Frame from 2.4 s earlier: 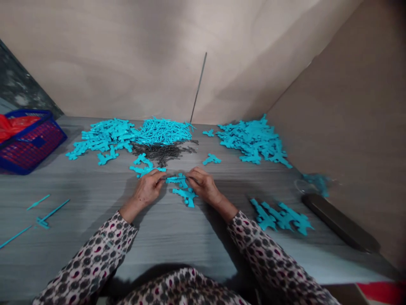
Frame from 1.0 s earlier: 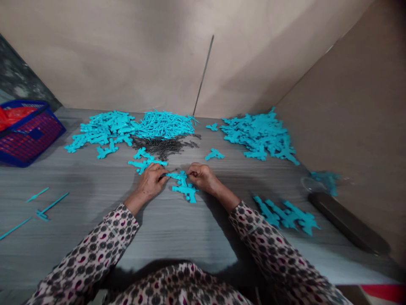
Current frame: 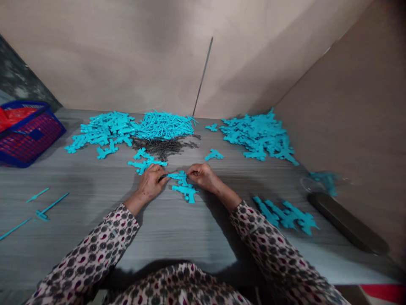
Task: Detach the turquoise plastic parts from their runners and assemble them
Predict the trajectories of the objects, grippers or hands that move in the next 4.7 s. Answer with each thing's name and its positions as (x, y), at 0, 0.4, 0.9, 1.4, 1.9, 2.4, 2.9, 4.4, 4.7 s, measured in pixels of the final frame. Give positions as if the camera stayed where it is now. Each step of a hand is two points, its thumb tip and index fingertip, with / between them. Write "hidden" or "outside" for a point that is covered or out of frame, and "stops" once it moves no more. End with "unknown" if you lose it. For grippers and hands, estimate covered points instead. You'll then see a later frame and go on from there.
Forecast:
left hand: (169, 177)/(170, 176) (170, 177)/(170, 176) (177, 180)/(177, 177) (179, 180)/(180, 175) (173, 179)/(180, 175) (168, 180)/(177, 174) (170, 177)/(176, 176) stops

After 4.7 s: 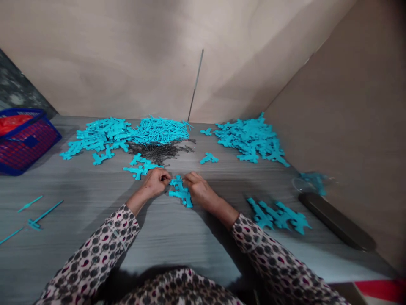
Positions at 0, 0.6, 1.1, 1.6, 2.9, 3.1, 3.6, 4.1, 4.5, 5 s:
turquoise toy gun shell: (183, 197) (183, 197) (185, 197) (185, 199) (253, 201) stops
turquoise toy gun shell: (150, 166) (150, 166) (150, 166) (150, 166) (150, 166) (150, 167) (152, 164) (171, 175) (180, 207) (175, 195)
small turquoise pistol-shaped part: (209, 158) (209, 158) (209, 158) (209, 158) (209, 158) (209, 158) (209, 158) (212, 158) (203, 163) (192, 165)
left hand: (167, 180)/(171, 182) (168, 181)/(173, 182) (168, 182)/(171, 182) (177, 195)/(178, 195) (199, 178)/(205, 175) (147, 165)/(151, 163) (151, 168)/(156, 162) (164, 173)/(161, 169) (171, 208)/(173, 212) (168, 194)/(175, 191)
right hand: (185, 187)/(183, 190) (185, 166)/(181, 166) (184, 208)/(181, 194) (189, 199)/(187, 193) (226, 165)/(219, 167) (198, 166)/(193, 168) (201, 163)/(196, 164) (219, 163)/(216, 157) (204, 165)/(204, 166) (199, 166)/(194, 167)

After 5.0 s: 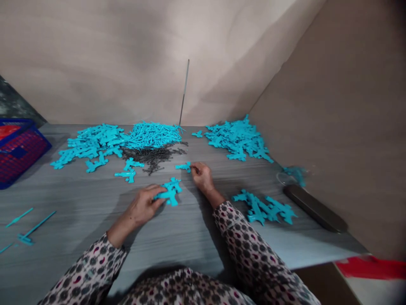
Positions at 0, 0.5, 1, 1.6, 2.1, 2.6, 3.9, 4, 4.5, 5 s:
turquoise toy gun shell: (169, 196) (175, 180) (174, 182) (173, 184) (172, 184) stops
left hand: (164, 196)/(170, 193) (170, 183)/(173, 179) (171, 186)/(172, 182) (168, 188)/(171, 181) (168, 186)/(170, 185) stops
right hand: (192, 168)/(187, 169) (191, 167)/(187, 168) (191, 168)/(187, 169) (187, 172)/(182, 174) (181, 181)/(175, 182) (182, 181)/(176, 183) (177, 187)/(173, 180) (176, 189)/(172, 181) stops

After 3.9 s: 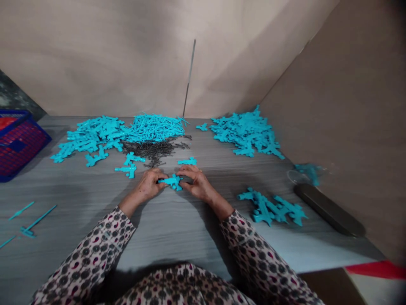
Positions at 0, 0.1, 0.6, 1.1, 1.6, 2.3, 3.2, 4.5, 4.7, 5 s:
right hand: (179, 183)/(175, 176) (178, 185)/(174, 177) (176, 185)/(172, 177) (178, 186)/(172, 179) (180, 186)/(174, 176) (178, 185)/(170, 178) (178, 185)/(170, 178) (177, 186)/(172, 185) (177, 186)/(172, 188) (174, 185)/(175, 192)

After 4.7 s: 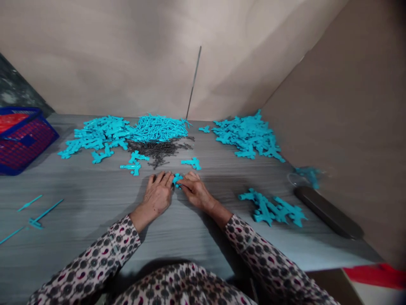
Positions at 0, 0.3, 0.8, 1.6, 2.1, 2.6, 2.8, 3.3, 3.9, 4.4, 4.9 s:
turquoise toy gun half (inner side up): (177, 180) (177, 180) (177, 180) (177, 183) (177, 182) (177, 183) (176, 181) (180, 188) (180, 189) (178, 194) (181, 206)
turquoise toy gun shell: (177, 179) (177, 178) (177, 179) (177, 181) (177, 180) (177, 181) (176, 180) (180, 186) (180, 187) (178, 192) (181, 203)
left hand: (170, 187)/(174, 176) (170, 188)/(174, 177) (169, 187)/(175, 177) (170, 187)/(174, 177) (169, 187)/(174, 177) (172, 186)/(175, 178) (172, 181)/(174, 178) (176, 191)/(179, 191) (176, 191)/(181, 188) (180, 197)/(182, 194) (187, 210)/(174, 215)
right hand: (180, 185)/(175, 187) (177, 184)/(178, 191) (177, 187)/(176, 193) (183, 186)/(177, 181) (183, 184)/(176, 180) (180, 179)/(180, 180) (178, 181)/(181, 182) (178, 188)/(175, 189) (181, 194)/(179, 186) (182, 196)/(180, 197) (182, 209)/(193, 215)

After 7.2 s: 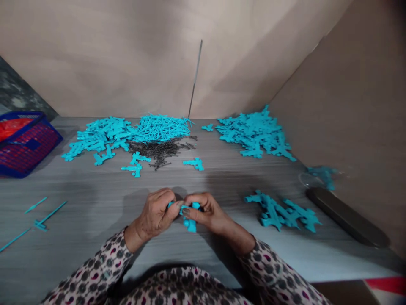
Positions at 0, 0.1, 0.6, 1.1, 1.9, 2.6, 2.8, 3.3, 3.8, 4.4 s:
turquoise toy gun half (inner side up): (187, 213) (187, 215) (185, 218) (186, 212) (191, 217) (190, 215) (190, 205) (189, 207) (188, 199) (191, 197)
turquoise toy gun shell: (187, 211) (187, 213) (185, 217) (186, 210) (191, 216) (190, 213) (190, 202) (189, 205) (188, 196) (191, 195)
left hand: (179, 200)/(171, 213) (178, 201)/(169, 216) (178, 197)/(168, 214) (180, 193)/(171, 206) (183, 196)/(176, 214) (184, 193)/(173, 208) (183, 197)/(183, 202) (185, 202)/(184, 204) (176, 190)/(175, 190) (183, 202)/(186, 187)
right hand: (181, 212)/(188, 218) (181, 215)/(188, 220) (179, 215)/(190, 225) (179, 204)/(186, 214) (182, 211)/(186, 219) (180, 207)/(189, 217) (186, 208)/(190, 215) (187, 209)/(196, 220) (185, 207)/(195, 208) (191, 190)/(197, 203)

